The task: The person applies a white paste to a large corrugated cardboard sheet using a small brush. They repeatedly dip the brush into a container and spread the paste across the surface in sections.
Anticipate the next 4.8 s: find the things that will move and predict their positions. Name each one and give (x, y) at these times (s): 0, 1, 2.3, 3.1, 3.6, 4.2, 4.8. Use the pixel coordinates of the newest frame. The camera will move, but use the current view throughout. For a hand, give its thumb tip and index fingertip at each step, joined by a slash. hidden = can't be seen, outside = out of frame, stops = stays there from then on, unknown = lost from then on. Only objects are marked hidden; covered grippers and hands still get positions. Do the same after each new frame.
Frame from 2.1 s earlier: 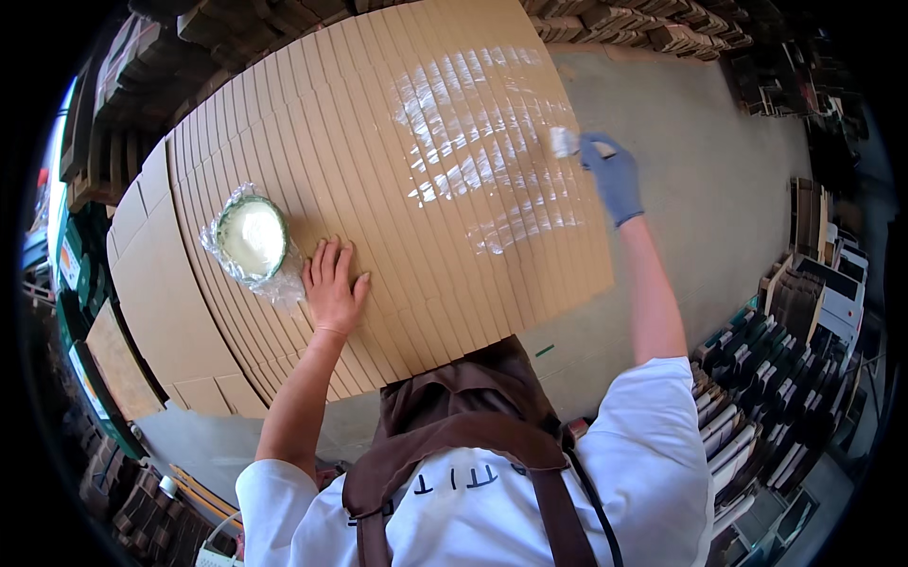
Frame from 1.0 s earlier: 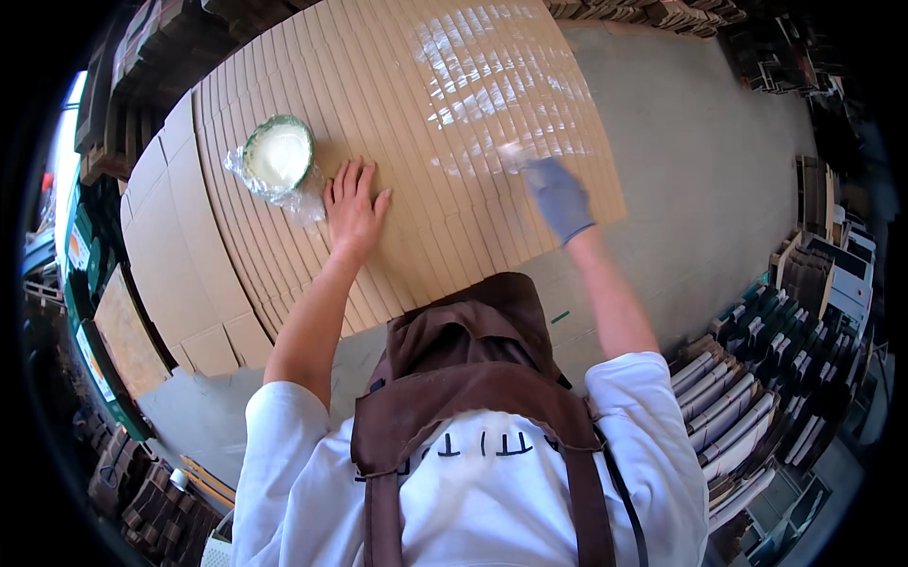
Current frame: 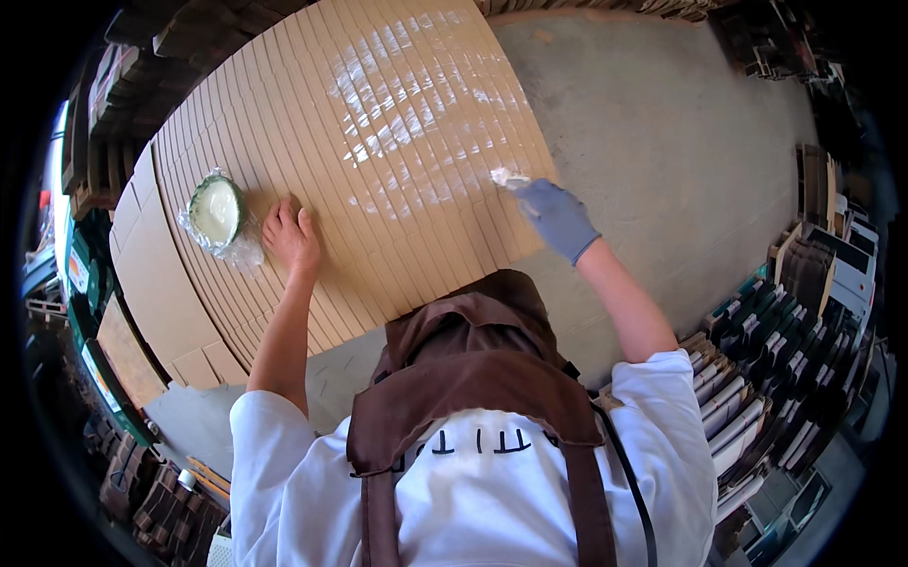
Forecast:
small paste brush: (512, 181) (529, 124) (517, 38) (507, 29) (527, 20) (504, 7) (495, 0)
right hand: (531, 198)/(524, 186) (541, 128)/(539, 120) (519, 29)/(520, 34) (550, 27)/(537, 27) (533, 18)/(532, 19) outside outside

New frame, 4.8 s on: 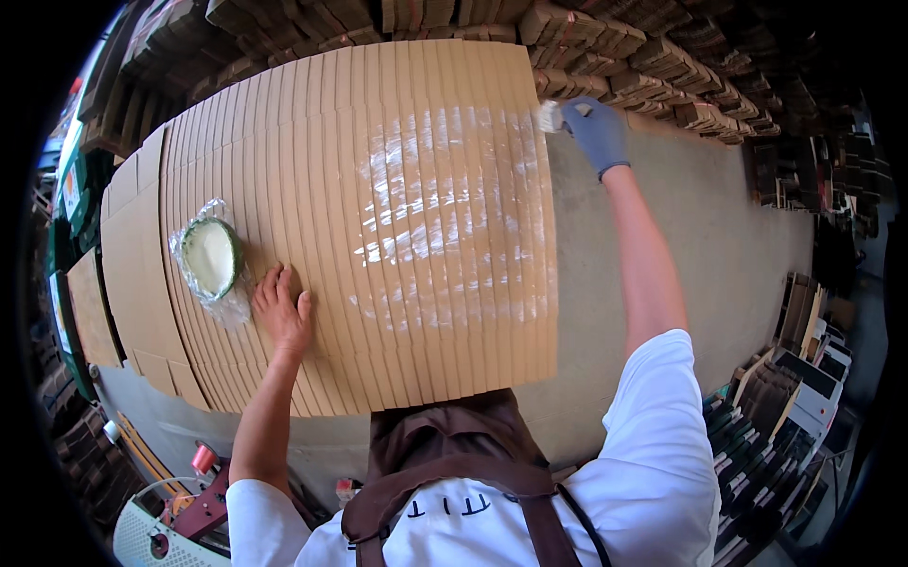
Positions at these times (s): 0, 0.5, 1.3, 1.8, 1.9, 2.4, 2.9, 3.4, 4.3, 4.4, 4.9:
small paste brush: (559, 115) (555, 158) (435, 212) (435, 170) (462, 151) (430, 243) (512, 266) (521, 247) (538, 305) (511, 317) (570, 309)
right hand: (564, 108)/(563, 110) (556, 155)/(559, 158) (459, 227)/(454, 209) (455, 182)/(455, 171) (453, 188)/(452, 184) (472, 262)/(468, 243) (513, 293)/(513, 284) (522, 265)/(528, 253) (544, 328)/(538, 312) (530, 340)/(521, 324) (560, 321)/(552, 308)

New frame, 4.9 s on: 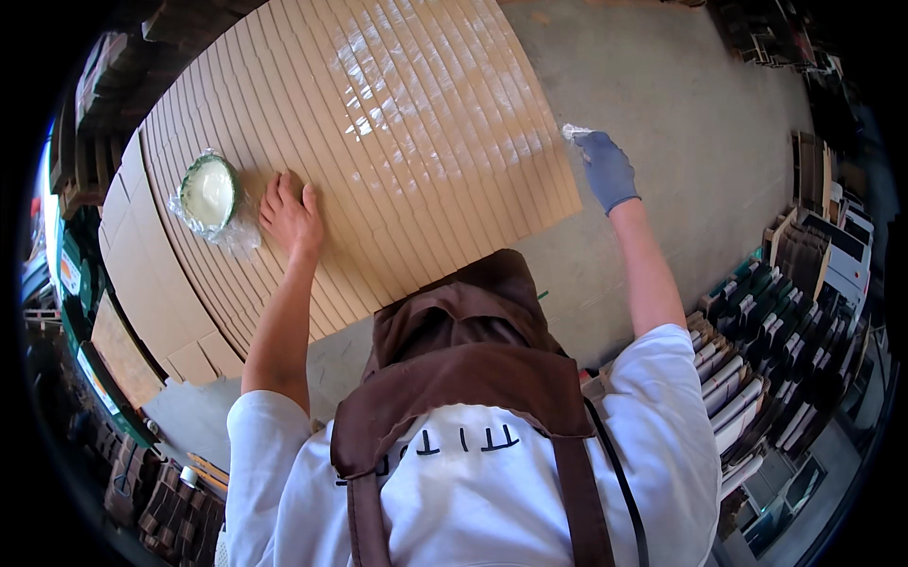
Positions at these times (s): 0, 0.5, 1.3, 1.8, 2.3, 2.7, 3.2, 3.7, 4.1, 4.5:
small paste brush: (576, 135) (438, 191) (524, 151) (410, 199) (430, 108) (397, 66) (348, 65) outside outside outside
right hand: (570, 147)/(559, 140) (470, 200)/(460, 191) (514, 173)/(515, 165) (435, 205)/(434, 195) (424, 131)/(426, 129) (399, 94)/(399, 89) (385, 53)/(378, 49) outside outside outside

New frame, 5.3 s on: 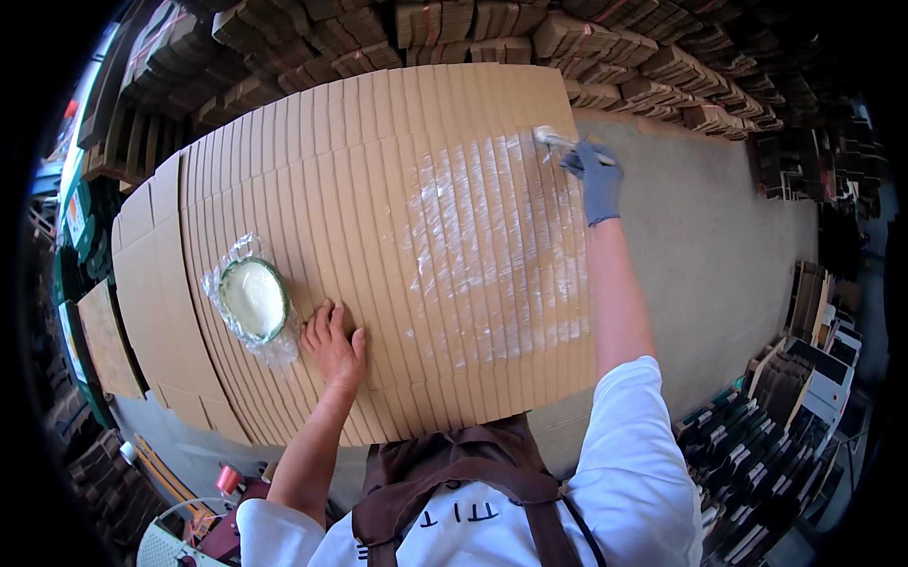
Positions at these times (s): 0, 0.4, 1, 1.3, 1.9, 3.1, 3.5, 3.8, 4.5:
small paste brush: (556, 140) (596, 146) (506, 140) (521, 137) (581, 140) (510, 151) (593, 208) (611, 235) (609, 299)
right hand: (581, 145)/(579, 143) (605, 147)/(603, 147) (520, 148)/(520, 148) (530, 144)/(528, 144) (587, 147)/(586, 150) (544, 167)/(536, 153) (606, 218)/(607, 207) (610, 245)/(610, 235) (612, 310)/(613, 299)

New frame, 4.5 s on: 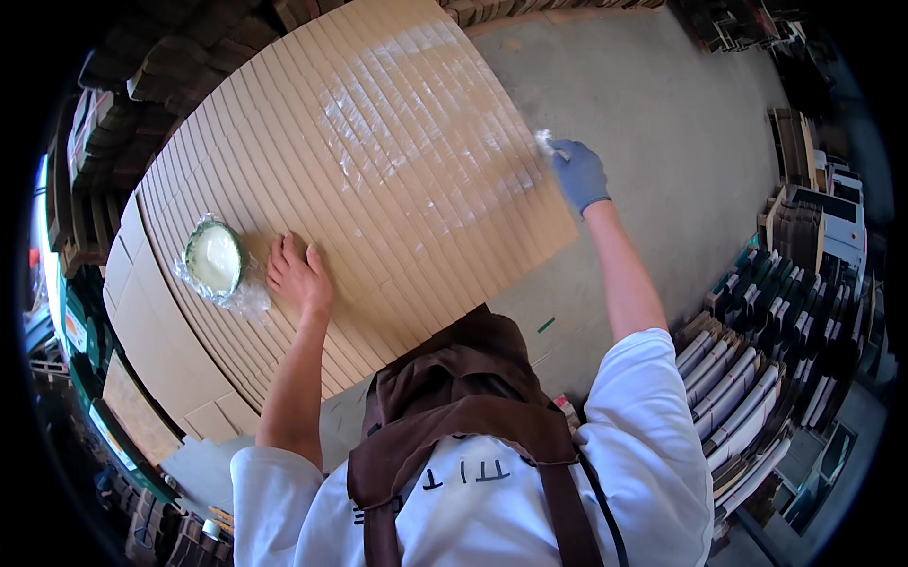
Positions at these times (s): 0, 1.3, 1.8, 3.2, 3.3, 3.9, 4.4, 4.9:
small paste brush: (549, 145) (480, 168) (446, 107) (332, 76) (286, 103) (221, 268) (249, 228) (231, 191)
left hand: (312, 248)/(289, 234) (311, 252)/(287, 239) (315, 259)/(290, 245) (325, 252)/(297, 238) (327, 250)/(299, 238) (310, 306)/(305, 299) (246, 283)/(240, 271) (243, 276)/(231, 263)
right hand: (556, 153)/(554, 145) (498, 182)/(495, 167) (470, 125)/(463, 115) (343, 93)/(329, 86) (312, 115)/(294, 105) (241, 271)/(223, 271) (280, 217)/(265, 218) (275, 193)/(251, 198)

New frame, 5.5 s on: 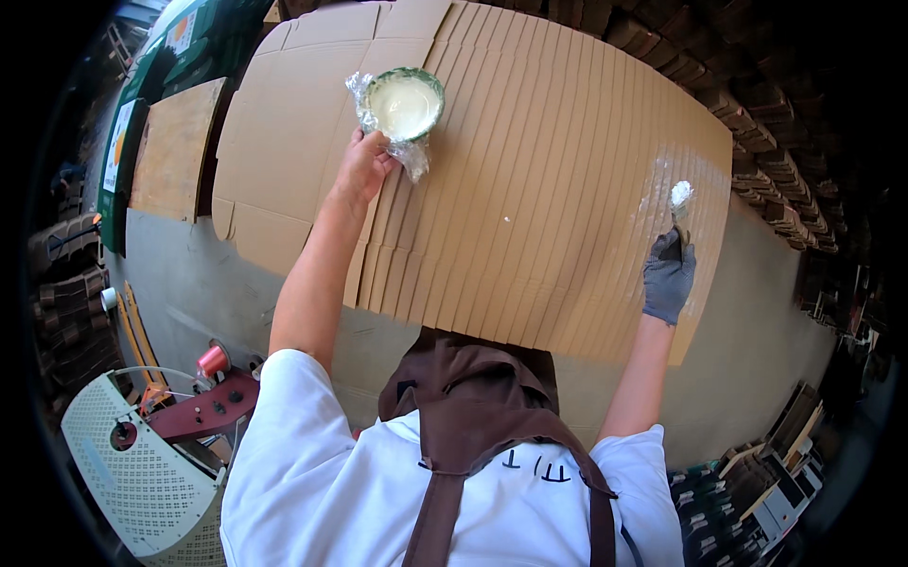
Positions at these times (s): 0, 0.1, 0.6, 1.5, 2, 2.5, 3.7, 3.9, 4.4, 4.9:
small paste brush: (680, 207) (683, 215) (665, 206) (600, 137) (654, 134) (551, 158) (636, 261) (565, 265) (414, 107) (439, 112)
left hand: (389, 134)/(383, 117) (387, 135)/(383, 119) (348, 153)/(361, 153) (492, 174)/(498, 147) (489, 176)/(496, 149) (485, 174)/(491, 146) (487, 168)/(491, 143) (489, 165)/(494, 141) (496, 164)/(495, 141) (506, 175)/(504, 148)
right hand: (691, 248)/(683, 230) (692, 254)/(685, 236) (681, 247)/(677, 230) (580, 170)/(582, 145) (633, 146)/(638, 124) (598, 173)/(599, 156) (617, 279)/(619, 269) (587, 293)/(587, 279) (443, 145)/(422, 122) (460, 117)/(455, 104)

